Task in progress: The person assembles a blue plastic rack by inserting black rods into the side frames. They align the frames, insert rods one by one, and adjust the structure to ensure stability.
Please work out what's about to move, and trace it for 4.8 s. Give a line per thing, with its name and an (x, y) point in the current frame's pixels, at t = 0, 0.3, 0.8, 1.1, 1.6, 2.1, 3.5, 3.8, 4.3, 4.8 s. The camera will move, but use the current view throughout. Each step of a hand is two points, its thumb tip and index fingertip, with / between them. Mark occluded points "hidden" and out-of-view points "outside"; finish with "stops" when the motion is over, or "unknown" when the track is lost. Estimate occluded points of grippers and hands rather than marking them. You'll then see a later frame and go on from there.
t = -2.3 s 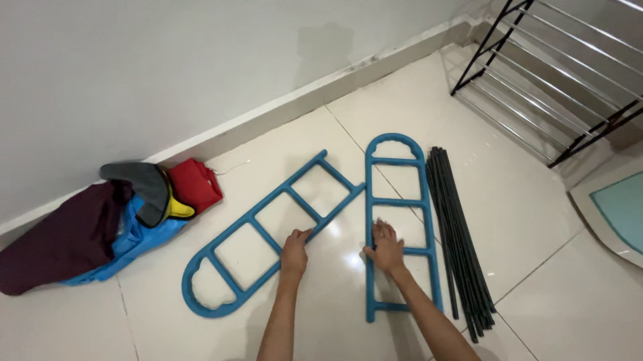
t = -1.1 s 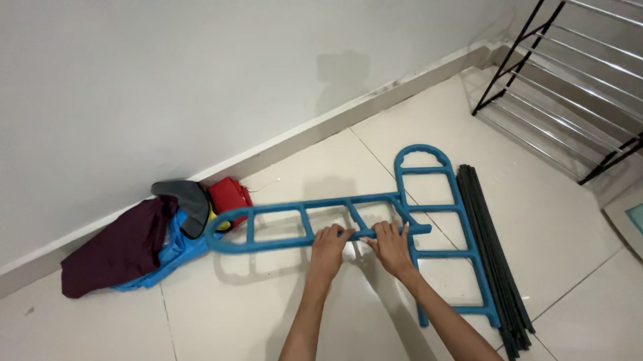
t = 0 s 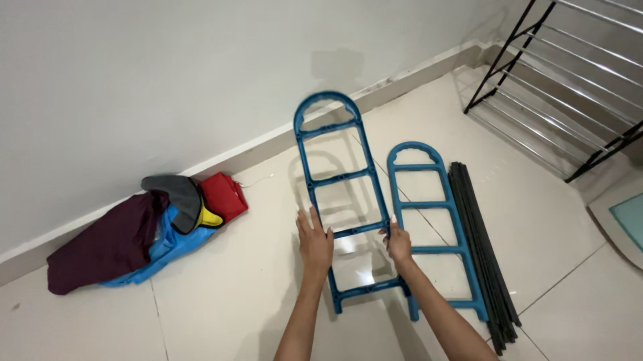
blue plastic side frame: (344, 196) (343, 217) (338, 223) (336, 223) (339, 227) (336, 227) (332, 236) (332, 242) (330, 263) (332, 264)
blue plastic side frame: (430, 225) (430, 225) (430, 225) (425, 222) (416, 215) (395, 206) (390, 208) (381, 203) (348, 204) (345, 201)
left hand: (329, 229)/(311, 208) (320, 242)/(306, 225) (320, 263)/(313, 244) (331, 256)/(317, 240) (339, 257)/(341, 249) (337, 259)/(338, 252) (343, 263)/(339, 256) (347, 266)/(344, 260) (376, 272)/(364, 272) (378, 265)/(362, 234)
right hand: (393, 219)/(381, 236) (384, 235)/(372, 248) (378, 249)/(379, 233) (394, 246)/(414, 232) (397, 244)/(401, 232) (397, 220)/(404, 211) (372, 265)/(374, 241) (378, 260)/(375, 238) (385, 250)/(371, 234) (387, 266)/(393, 244)

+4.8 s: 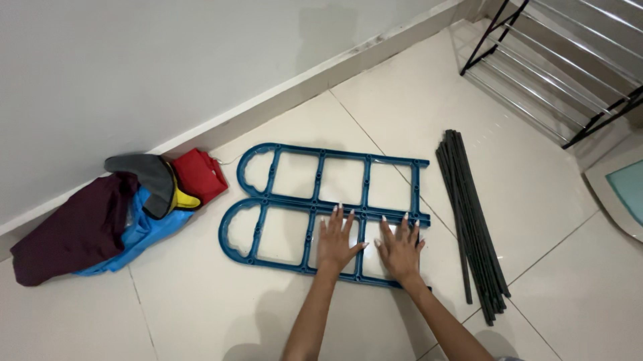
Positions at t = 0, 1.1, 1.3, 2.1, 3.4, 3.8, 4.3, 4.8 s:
blue plastic side frame: (320, 243) (323, 237) (323, 234) (324, 223) (320, 212) (317, 214) (318, 220) (316, 226)
blue plastic side frame: (332, 180) (325, 171) (329, 159) stops
black rod: hidden hidden hidden hidden hidden hidden (464, 220) (450, 180)
left hand: (367, 243)/(351, 211) (364, 240)/(340, 204) (372, 244)/(350, 207) (372, 241)/(339, 209) (367, 241)/(353, 215) (368, 245)/(352, 215) (361, 244)/(349, 219) (360, 256)/(347, 229)
right hand: (377, 244)/(384, 220) (378, 224)/(376, 198) (378, 224)/(382, 201) (382, 223)/(390, 202) (436, 220)/(444, 204) (450, 227)/(459, 218) (448, 222)/(456, 220) (443, 194)/(446, 190)

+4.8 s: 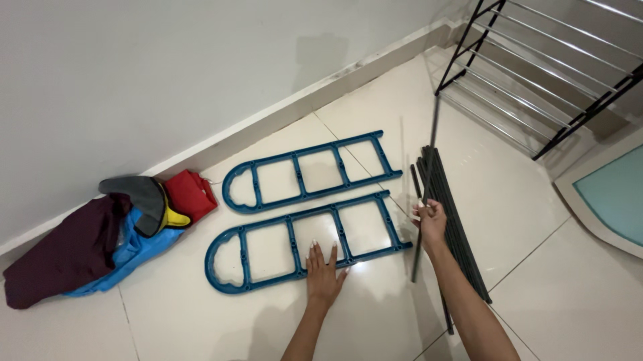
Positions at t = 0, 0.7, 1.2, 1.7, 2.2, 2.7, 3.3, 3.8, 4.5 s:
blue plastic side frame: (302, 243) (300, 243) (295, 254) (292, 265) stops
black rod: (426, 191) (417, 189) (449, 158) (447, 146) (434, 146) (398, 145) (395, 149) stops
left hand: (347, 269)/(333, 243) (362, 266)/(342, 226) (360, 276)/(336, 236) (358, 287)/(334, 246) (359, 289)/(334, 248) (359, 288)/(335, 247) (359, 287)/(336, 246) (358, 283)/(335, 245) (349, 236)/(340, 213)
right hand: (421, 204)/(424, 201) (411, 191)/(407, 193) (414, 182)/(415, 181) (404, 174)/(405, 174) (394, 177)/(397, 176) (377, 182)/(389, 172) (376, 182)/(386, 170) (373, 183)/(383, 170) (380, 149)/(374, 175)

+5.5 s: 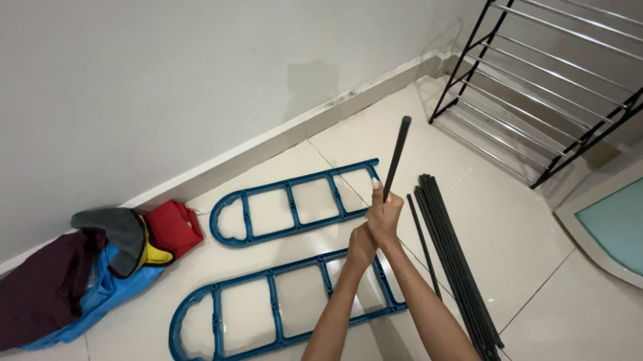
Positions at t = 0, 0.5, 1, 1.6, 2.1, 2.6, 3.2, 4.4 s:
black rod: (387, 191) (389, 188) (387, 190) (389, 191) (386, 184) (403, 177) (386, 182) (368, 175)
left hand: (377, 234)/(375, 234) (381, 230)/(380, 228) (380, 232)/(379, 232) (376, 236)/(375, 240) (369, 244)/(366, 235) (358, 267)/(349, 242) (359, 271)/(348, 243) (385, 305)/(369, 259)
right hand: (376, 183)/(378, 212) (378, 181)/(382, 209) (376, 182)/(382, 211) (379, 183)/(383, 210) (375, 181)/(377, 207) (381, 190)/(379, 214) (372, 196)/(370, 218) (423, 262)/(430, 245)

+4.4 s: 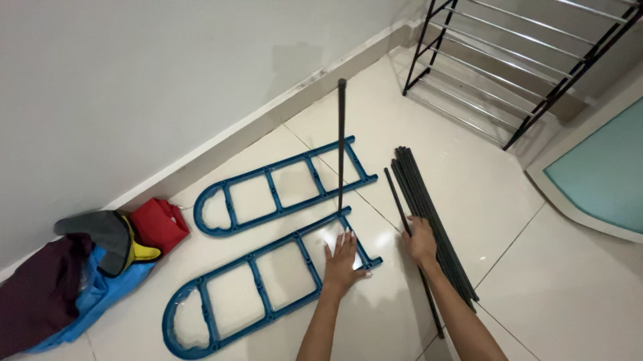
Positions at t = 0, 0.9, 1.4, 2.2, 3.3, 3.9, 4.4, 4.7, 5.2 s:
black rod: (414, 251) (409, 252) (390, 193) (417, 168) (399, 174) (387, 174) (380, 179) (371, 183) (372, 187)
left hand: (370, 278)/(352, 236) (362, 273)/(353, 246) (389, 246)/(384, 228) (373, 236)/(373, 226) (348, 273)/(327, 243) (348, 284)/(319, 236) stops
right hand: (404, 234)/(410, 217) (406, 234)/(407, 228) (382, 205)/(393, 198) (381, 203)/(379, 192) (363, 208)/(362, 206) (359, 210)/(357, 206) (356, 213)/(356, 209) (351, 217)/(356, 213) (352, 219)/(358, 216)

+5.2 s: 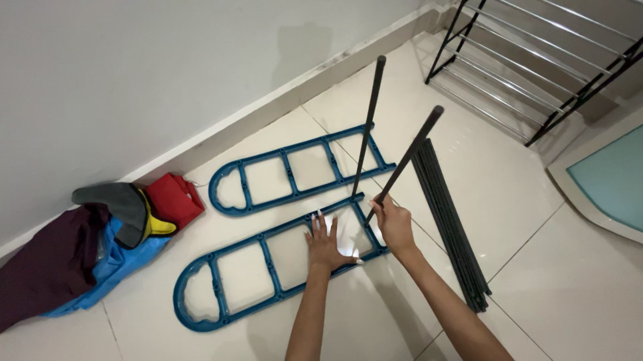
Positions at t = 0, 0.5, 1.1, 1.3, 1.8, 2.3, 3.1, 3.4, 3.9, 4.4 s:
blue plastic side frame: (278, 264) (278, 264) (278, 265) (277, 265) (279, 261) (284, 241) (291, 243) stops
black rod: (400, 168) (388, 171) (391, 167) (395, 169) (398, 168) (411, 160) stops
left hand: (359, 264)/(332, 217) (361, 264)/(333, 216) (359, 264)/(331, 217) (358, 266)/(329, 218) (357, 273)/(324, 222) (355, 262)/(329, 221) (411, 249)/(412, 229) (430, 242)/(434, 222) (440, 239)/(445, 216) (439, 241)/(443, 219)
right hand: (371, 202)/(377, 199) (369, 203)/(373, 198) (370, 200)/(374, 197) (370, 201)/(375, 198) (373, 198)/(378, 196) (381, 191)/(387, 188) (444, 230)/(446, 216) (466, 237)/(467, 226) (456, 238)/(464, 228) (469, 234)/(472, 230)

